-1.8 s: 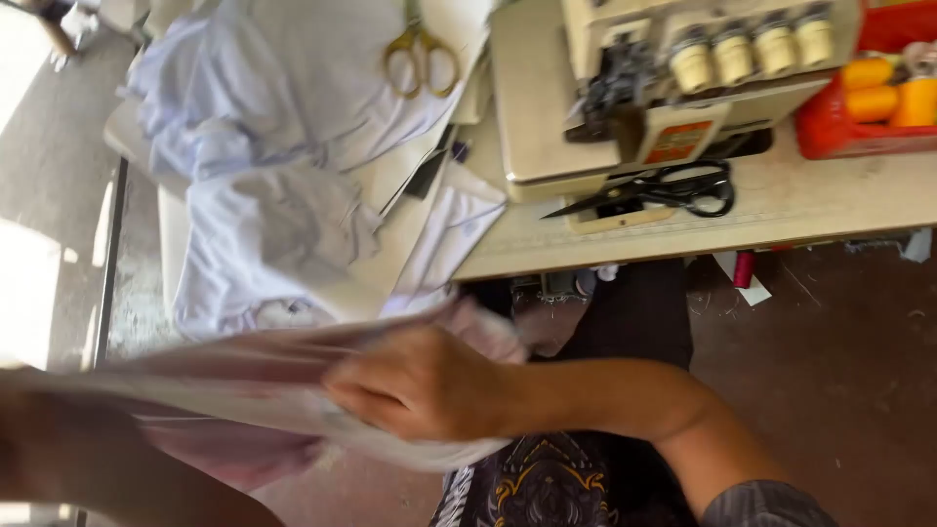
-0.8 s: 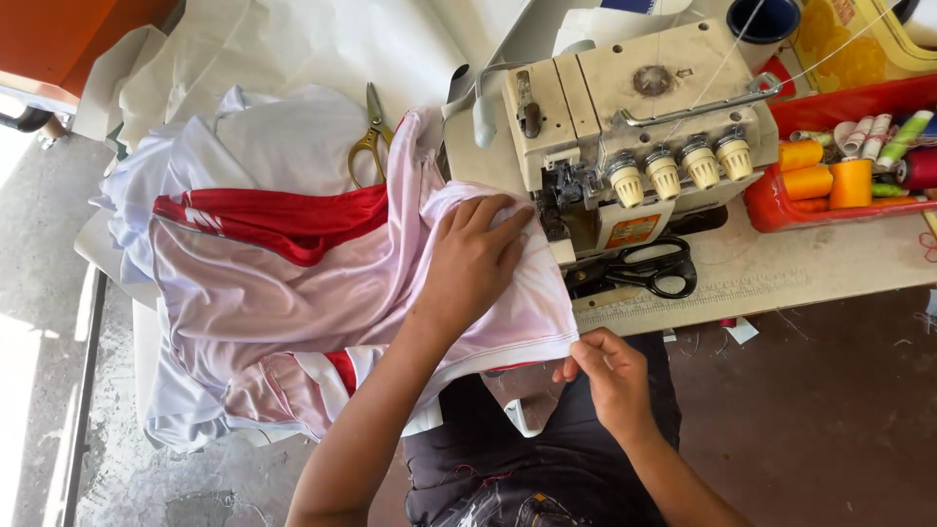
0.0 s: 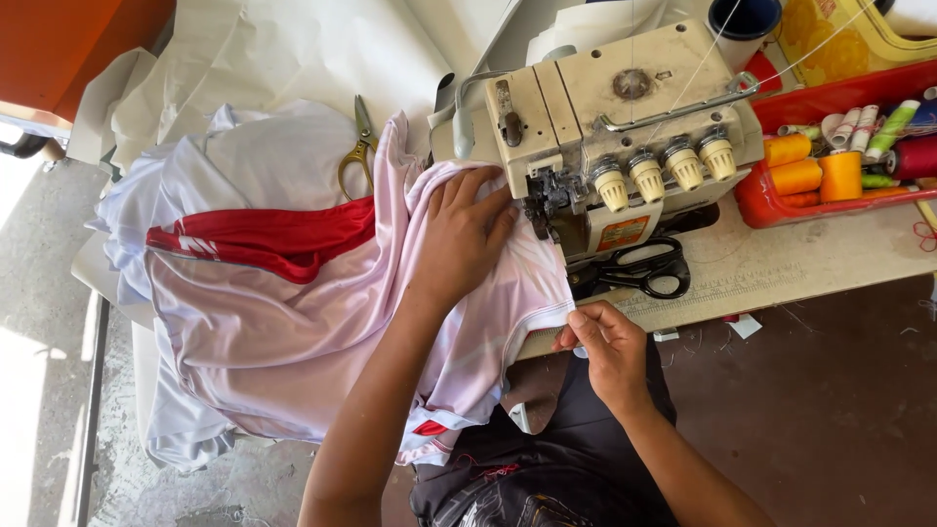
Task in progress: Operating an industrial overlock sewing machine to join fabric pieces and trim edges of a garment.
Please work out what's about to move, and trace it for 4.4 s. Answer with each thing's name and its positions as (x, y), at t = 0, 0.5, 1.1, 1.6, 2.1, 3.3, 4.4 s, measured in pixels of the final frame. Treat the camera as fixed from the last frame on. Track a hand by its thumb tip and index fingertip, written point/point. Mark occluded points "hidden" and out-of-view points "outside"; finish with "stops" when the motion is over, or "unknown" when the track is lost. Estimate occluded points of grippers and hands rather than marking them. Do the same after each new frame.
red and pale pink jersey: (337, 305) (337, 307) (338, 302) (335, 325) (340, 327) (342, 324) (330, 342)
black-handled scissors: (627, 272) (627, 272) (627, 272) (624, 274) (658, 404) (602, 362) (623, 349)
left hand: (514, 211)/(519, 189) (502, 186)/(506, 163) (458, 138)/(472, 116) (428, 257)/(428, 232) (412, 278)/(419, 287) (508, 216)/(504, 214) (392, 220)/(401, 216)
right hand: (573, 312)/(564, 326) (558, 283)/(554, 303) (600, 288)/(612, 297) (669, 281)/(644, 259) (691, 454)/(674, 455) (636, 398)/(608, 422) (660, 411)/(624, 381)

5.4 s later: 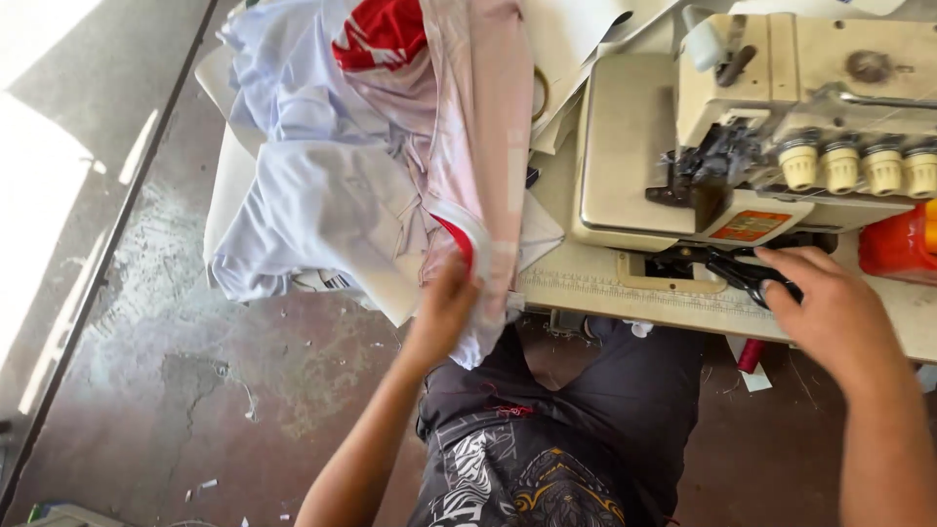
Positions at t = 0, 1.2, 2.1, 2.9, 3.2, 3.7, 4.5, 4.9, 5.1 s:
red and pale pink jersey: (454, 124) (497, 154) (523, 147) (516, 138) (500, 138) (497, 144) (487, 146) stops
black-handled scissors: (728, 266) (746, 269) (746, 269) (746, 269) (746, 269) (716, 268) (676, 393) (569, 327) (573, 333)
left hand: (475, 278)/(482, 256) (606, 158)/(607, 154) (660, 169)/(668, 152) (660, 132)/(671, 107) (662, 102)/(661, 73) (572, 136)/(572, 114) (527, 184)/(511, 207) (525, 195)/(517, 208) (529, 204)/(520, 213)
right hand: (763, 291)/(748, 254) (634, 270)/(628, 271) (674, 278)/(660, 281) (673, 231)/(665, 257) (684, 224)/(688, 262) (777, 301)/(754, 261) (691, 449)/(662, 422) (609, 363)/(561, 377) (609, 374)/(564, 381)

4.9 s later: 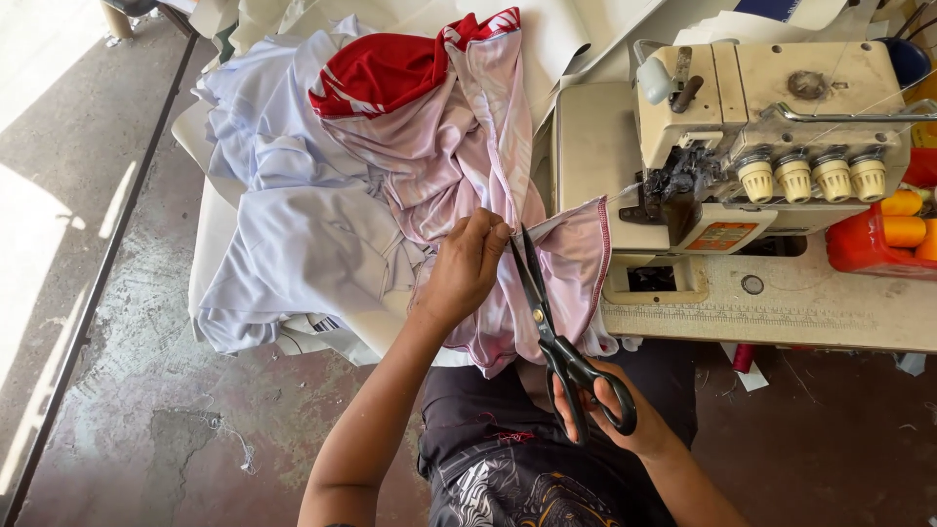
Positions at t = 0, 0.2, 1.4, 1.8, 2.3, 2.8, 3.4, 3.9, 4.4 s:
red and pale pink jersey: (461, 183) (458, 185) (474, 177) (508, 233) (522, 253) (301, 94) (372, 212) (403, 234) (467, 241)
black-handled scissors: (559, 351) (563, 357) (647, 311) (716, 296) (725, 287) stops
left hand: (503, 227)/(497, 238) (508, 234)/(501, 244) (601, 198)/(599, 200) (534, 117)/(523, 130) (489, 146)/(480, 139) (43, 56)/(72, 51) (412, 245)/(429, 230) (488, 221)/(491, 217) (624, 215)/(630, 216)
right hand: (600, 385)/(557, 402) (602, 395)/(560, 405) (662, 336)/(644, 360) (760, 335)/(743, 295) (577, 305)/(569, 235) (538, 128)/(493, 116) (499, 311)/(502, 289) (561, 328)/(559, 322) (592, 377)/(577, 374)

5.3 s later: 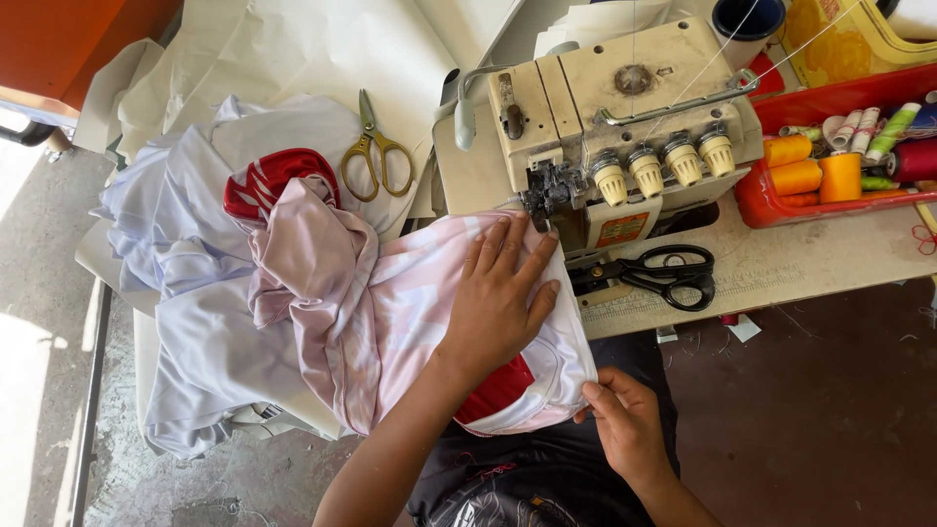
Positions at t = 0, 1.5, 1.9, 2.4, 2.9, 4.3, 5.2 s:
red and pale pink jersey: (395, 300) (384, 278) (386, 269) (402, 292) (401, 274) stops
left hand: (554, 281)/(553, 235) (499, 236)/(510, 208) (461, 228)/(447, 206) (362, 308)/(345, 292) (496, 299)/(481, 270) (537, 289)/(534, 252) (521, 252)/(528, 226)
right hand: (588, 388)/(577, 394) (574, 325)/(566, 328) (568, 296)/(562, 301) (579, 331)/(574, 339) (573, 307)/(567, 310) (587, 351)/(580, 358) (572, 343)/(562, 348)

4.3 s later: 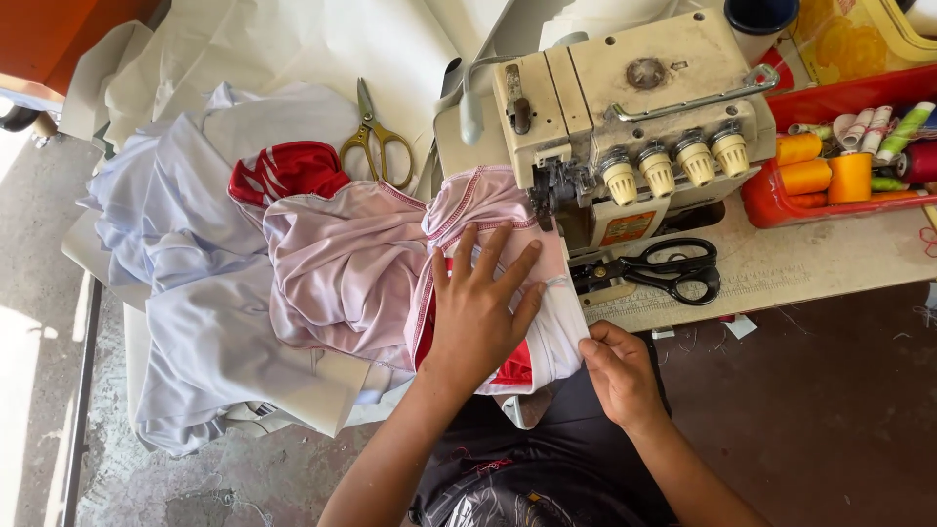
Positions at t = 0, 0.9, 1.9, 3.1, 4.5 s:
red and pale pink jersey: (403, 271) (402, 267) (402, 261) (379, 242) (346, 278)
black-handled scissors: (654, 269) (654, 269) (654, 269) (626, 270) (588, 308)
left hand: (540, 285)/(538, 246) (524, 246)/(532, 219) (536, 303)/(558, 278) (495, 221)/(497, 180) (429, 288)/(426, 275)
right hand: (588, 347)/(581, 354) (574, 339)/(564, 344) (574, 284)/(566, 289) (691, 279)/(654, 248) (612, 364)/(599, 346)

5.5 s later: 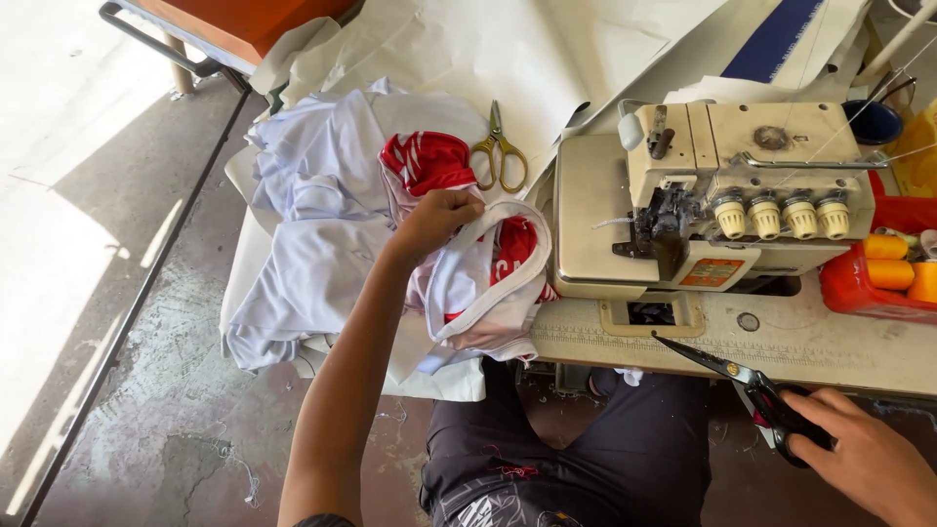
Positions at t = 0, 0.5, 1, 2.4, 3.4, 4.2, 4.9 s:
red and pale pink jersey: (468, 256) (457, 248) hidden (449, 130) (531, 122) stops
black-handled scissors: (754, 388) (767, 443) outside outside outside outside outside
left hand: (482, 209)/(482, 223) (420, 177)/(429, 163) unknown
right hand: (793, 434)/(787, 398) (791, 487)/(776, 443) outside outside outside outside outside

